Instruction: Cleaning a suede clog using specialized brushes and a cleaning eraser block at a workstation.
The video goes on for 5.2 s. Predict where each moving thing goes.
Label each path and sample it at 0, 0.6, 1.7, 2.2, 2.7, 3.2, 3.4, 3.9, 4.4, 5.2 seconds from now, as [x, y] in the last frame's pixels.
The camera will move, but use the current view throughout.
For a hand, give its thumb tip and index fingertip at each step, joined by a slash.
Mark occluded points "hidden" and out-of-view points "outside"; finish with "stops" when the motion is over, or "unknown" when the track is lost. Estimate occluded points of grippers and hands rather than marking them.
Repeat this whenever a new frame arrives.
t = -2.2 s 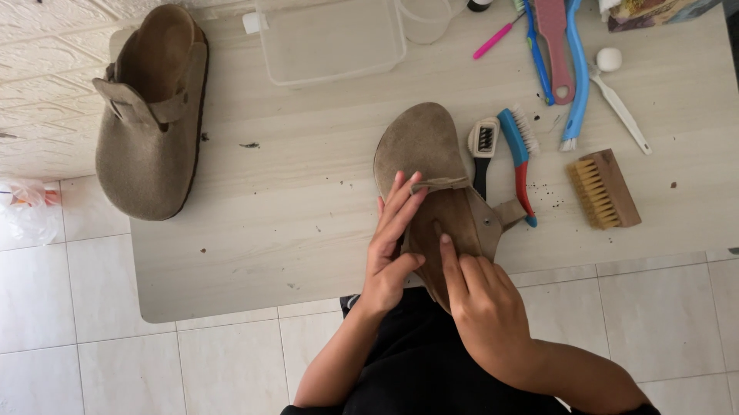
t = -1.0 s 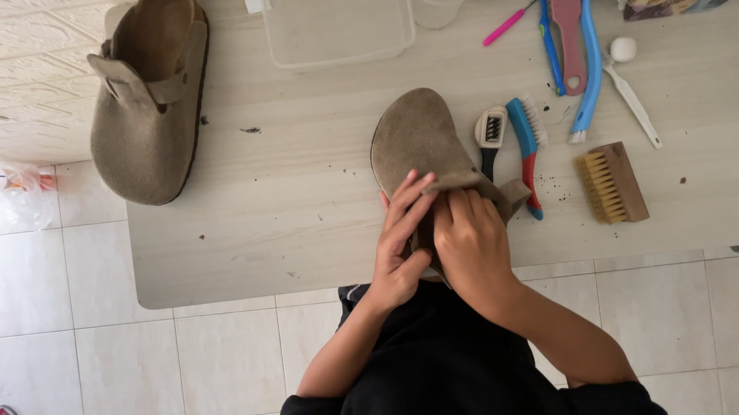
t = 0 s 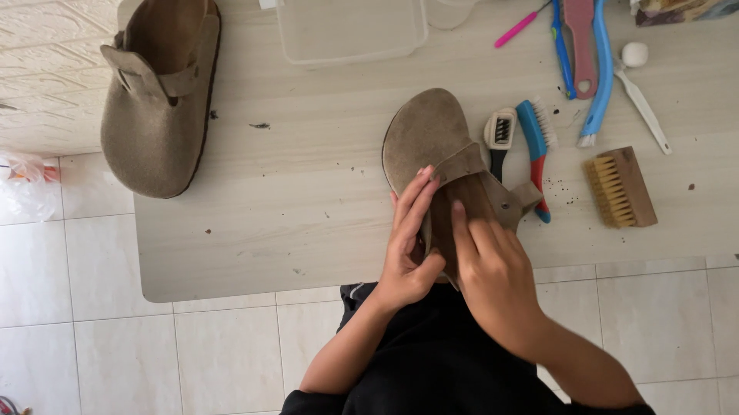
right hand: [458, 238]/[457, 205] [464, 219]/[445, 194] [453, 237]/[448, 207] [456, 255]/[450, 229] [452, 249]/[436, 235] [457, 246]/[441, 235] [471, 254]/[454, 237] [475, 273]/[457, 248] [465, 270]/[452, 237] [484, 246]/[453, 222]

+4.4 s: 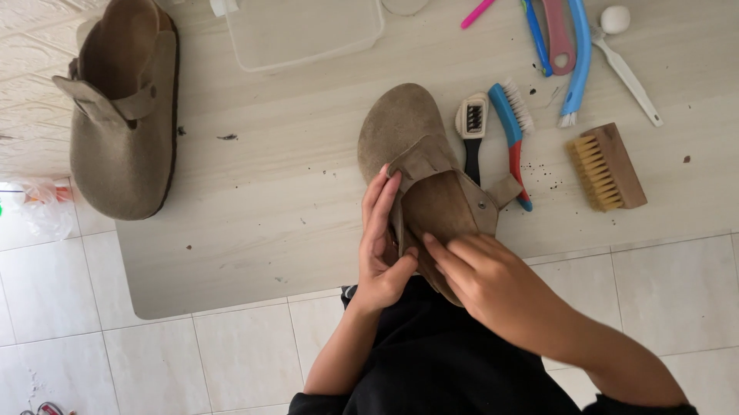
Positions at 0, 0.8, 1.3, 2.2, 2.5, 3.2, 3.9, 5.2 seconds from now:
right hand: [440, 269]/[423, 237] [455, 244]/[421, 222] [449, 252]/[431, 231] [432, 234]/[424, 227] [421, 249]/[423, 227] [429, 221]/[417, 215] [425, 226]/[415, 221] [441, 246]/[428, 234]

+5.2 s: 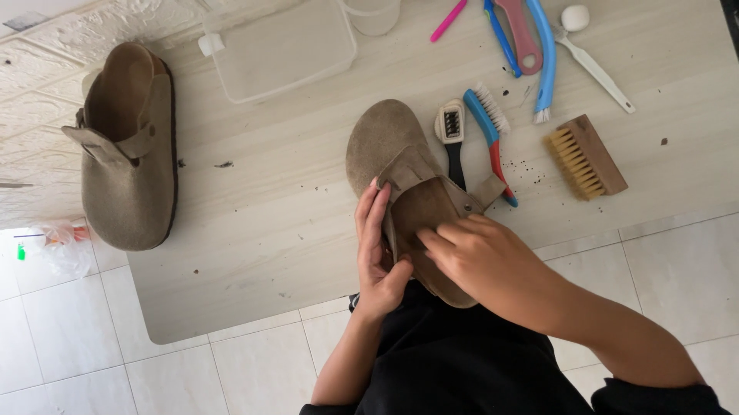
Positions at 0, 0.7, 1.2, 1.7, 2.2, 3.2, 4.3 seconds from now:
right hand: [432, 247]/[419, 236] [424, 241]/[412, 227] [410, 212]/[400, 213] [413, 210]/[398, 212] [408, 205]/[399, 209] [435, 221]/[422, 223] [480, 206]/[489, 196]

